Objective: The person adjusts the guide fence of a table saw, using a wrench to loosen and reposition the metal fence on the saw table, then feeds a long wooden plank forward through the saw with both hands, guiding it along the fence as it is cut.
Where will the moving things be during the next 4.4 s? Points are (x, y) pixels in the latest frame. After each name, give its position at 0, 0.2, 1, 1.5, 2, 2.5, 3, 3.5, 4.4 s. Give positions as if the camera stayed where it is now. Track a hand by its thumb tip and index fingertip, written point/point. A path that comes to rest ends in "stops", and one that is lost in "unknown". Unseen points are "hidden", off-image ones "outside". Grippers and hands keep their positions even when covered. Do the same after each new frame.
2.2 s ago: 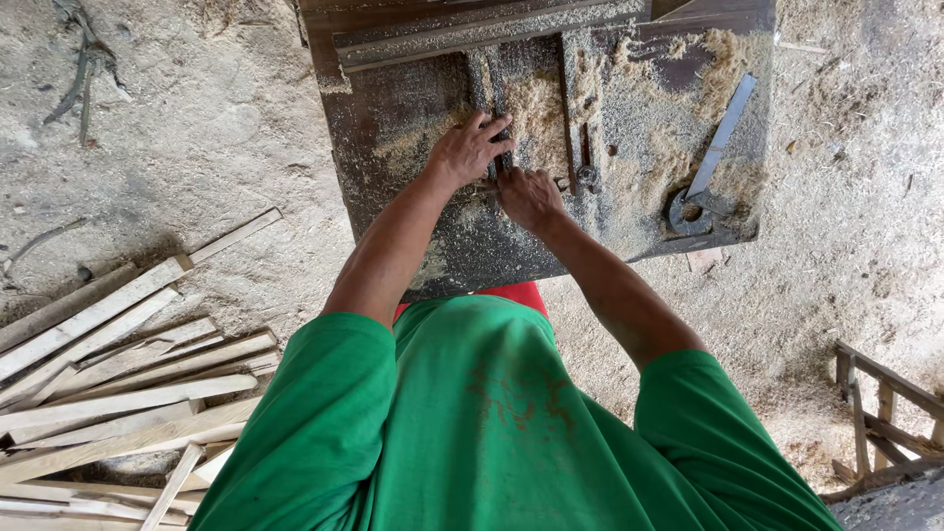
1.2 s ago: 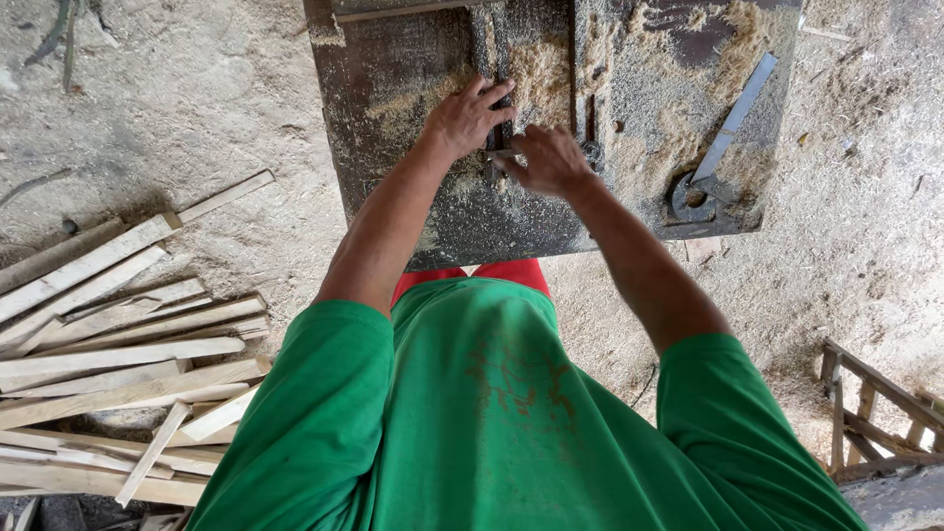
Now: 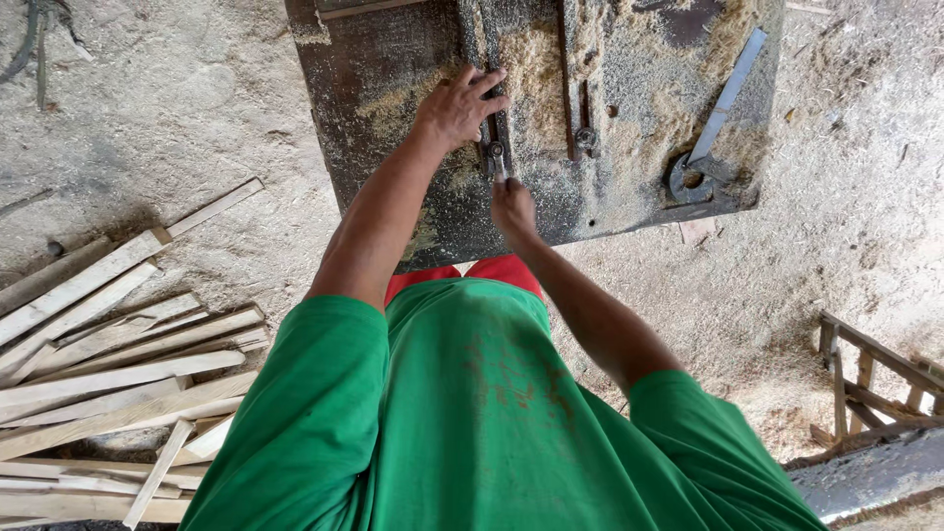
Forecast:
small metal wrench: (501, 180) (508, 176) (521, 120) (531, 157) (518, 121) (512, 170) (528, 131) (530, 154) hidden
left hand: (468, 112)/(506, 101) (468, 111)/(508, 101) (476, 111)/(506, 105) (469, 115)/(508, 99) (473, 115)/(507, 103) (465, 109)/(509, 95) (472, 113)/(508, 97) (469, 119)/(508, 94) (478, 65)/(473, 68)
right hand: (502, 173)/(500, 193) (505, 163)/(507, 191) (505, 142)/(524, 134) (516, 147)/(538, 169) (506, 143)/(533, 134) (508, 156)/(514, 185) (508, 146)/(542, 143) (509, 145)/(529, 162) (491, 114)/(495, 93)

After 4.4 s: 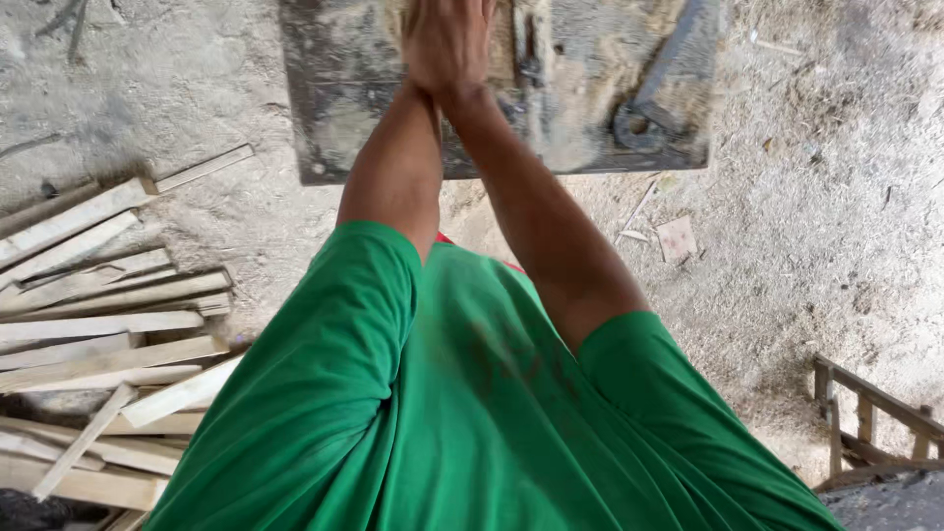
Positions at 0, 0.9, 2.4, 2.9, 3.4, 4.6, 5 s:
left hand: (438, 3)/(433, 5) (884, 161)/(877, 187) unknown
right hand: (425, 2)/outside outside unknown

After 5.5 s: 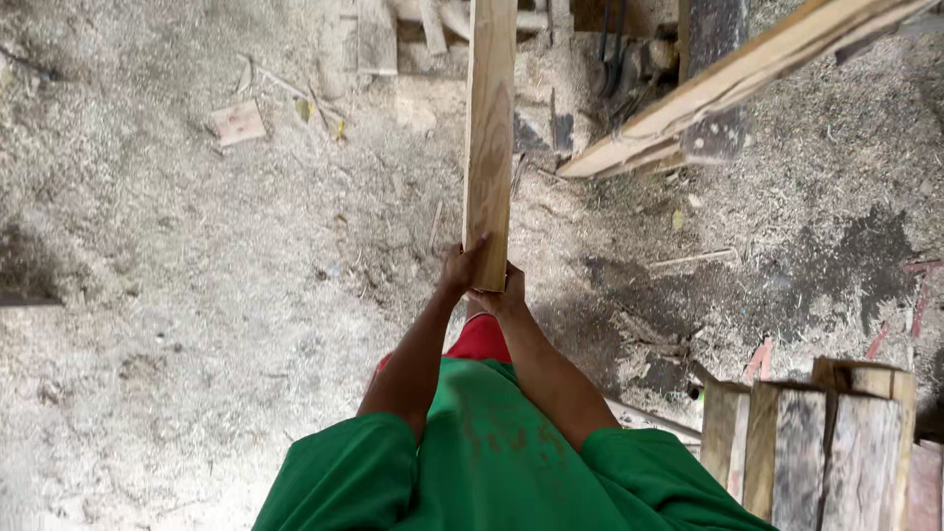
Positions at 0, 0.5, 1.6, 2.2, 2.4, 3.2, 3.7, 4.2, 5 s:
long pale wooden plank: (490, 133) (496, 251) (465, 468) (469, 445) (468, 445) (468, 433) (474, 440) (469, 439) (465, 423)
left hand: (485, 236)/(477, 246) (495, 380)/(486, 367) outside outside outside outside outside outside outside/(459, 521)
right hand: (500, 254)/(479, 244) (502, 387)/(480, 387) outside outside outside outside outside outside outside

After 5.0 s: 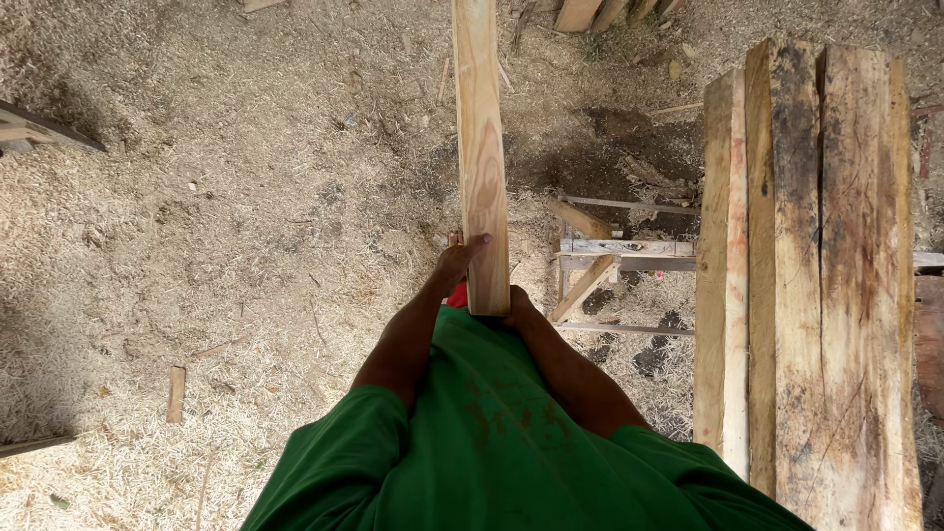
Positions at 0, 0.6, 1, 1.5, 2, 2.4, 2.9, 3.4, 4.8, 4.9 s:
long pale wooden plank: (481, 148) (481, 140) (474, 142) (473, 142) (474, 135) (473, 132) (473, 124) (474, 115) (474, 105) (474, 106)
left hand: (487, 240)/(481, 256) (488, 232)/(481, 255) (478, 234)/(472, 254) (476, 233)/(471, 253) (478, 228)/(471, 243) (477, 221)/(470, 243) (477, 215)/(468, 242) (477, 212)/(470, 236) (476, 198)/(470, 227) (476, 196)/(468, 222)
right hand: (493, 278)/(472, 277) (494, 270)/(470, 270) (488, 276)/(471, 279) (481, 276)/(465, 282) (485, 269)/(467, 273) (482, 264)/(463, 268) (479, 256)/(459, 257) (478, 254)/(465, 262) (480, 238)/(466, 244) (480, 235)/(465, 242)

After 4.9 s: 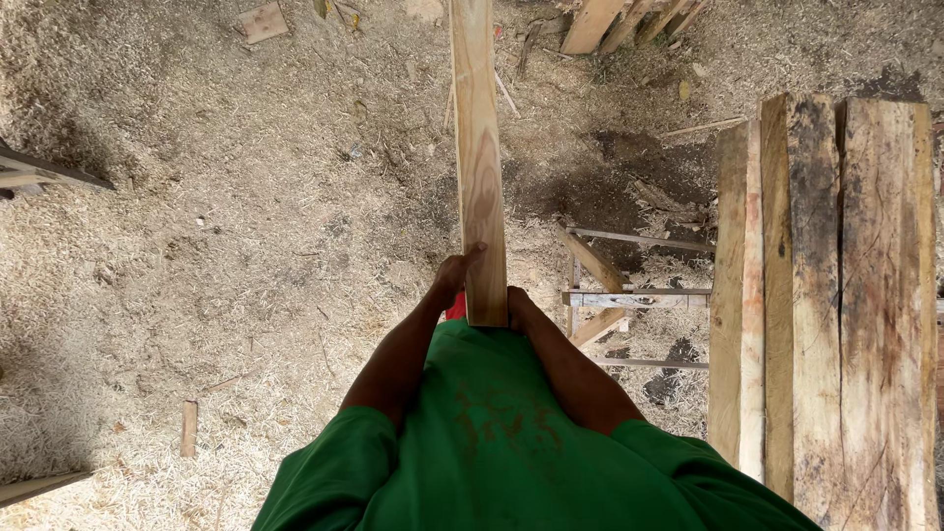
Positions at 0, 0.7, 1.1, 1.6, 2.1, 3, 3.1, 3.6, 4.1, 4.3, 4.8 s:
long pale wooden plank: (479, 155) (476, 137) (477, 128) (477, 120) (480, 107) (479, 90) (478, 86) (477, 72) (472, 52) (473, 70) (474, 58)
left hand: (483, 247)/(476, 268) (482, 233)/(475, 249) (483, 224)/(477, 238) (482, 216)/(476, 234) (485, 203)/(480, 223) (483, 185)/(480, 206) (482, 181)/(479, 202) (481, 165)/(479, 187) (477, 152)/(477, 170) (476, 157)/(475, 173) (477, 161)/(478, 176)
right hand: (488, 284)/(473, 290) (486, 271)/(467, 274) (487, 261)/(469, 268) (486, 253)/(470, 260) (487, 241)/(470, 249) (489, 223)/(471, 231) (487, 220)/(470, 228) (485, 205)/(468, 212) (481, 191)/(462, 197) (487, 197)/(469, 204) (482, 200)/(472, 207)

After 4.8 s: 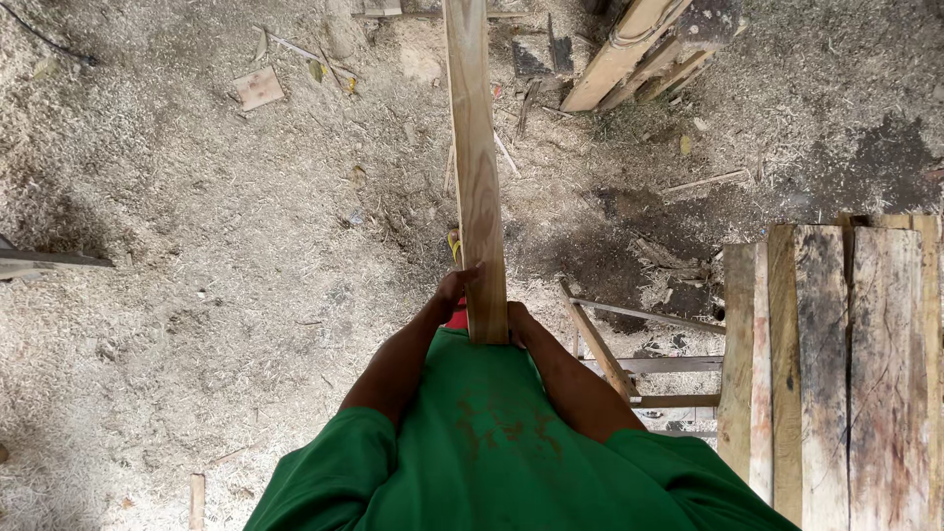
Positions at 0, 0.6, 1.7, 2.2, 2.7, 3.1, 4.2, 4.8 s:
long pale wooden plank: (475, 162) (474, 150) (474, 129) (474, 122) (472, 110) (470, 101) (469, 63) (468, 47)
left hand: (480, 266)/(480, 271) (478, 248)/(480, 254) (477, 225)/(477, 234) (477, 216)/(476, 225) (475, 201)/(475, 216) (473, 192)/(478, 211) (474, 159)/(476, 178) (472, 144)/(477, 158)
right hand: (486, 303)/(475, 309) (484, 290)/(473, 296) (488, 263)/(475, 270) (488, 255)/(473, 260) (486, 242)/(473, 251) (485, 233)/(469, 242) (481, 194)/(465, 203) (481, 183)/(466, 191)

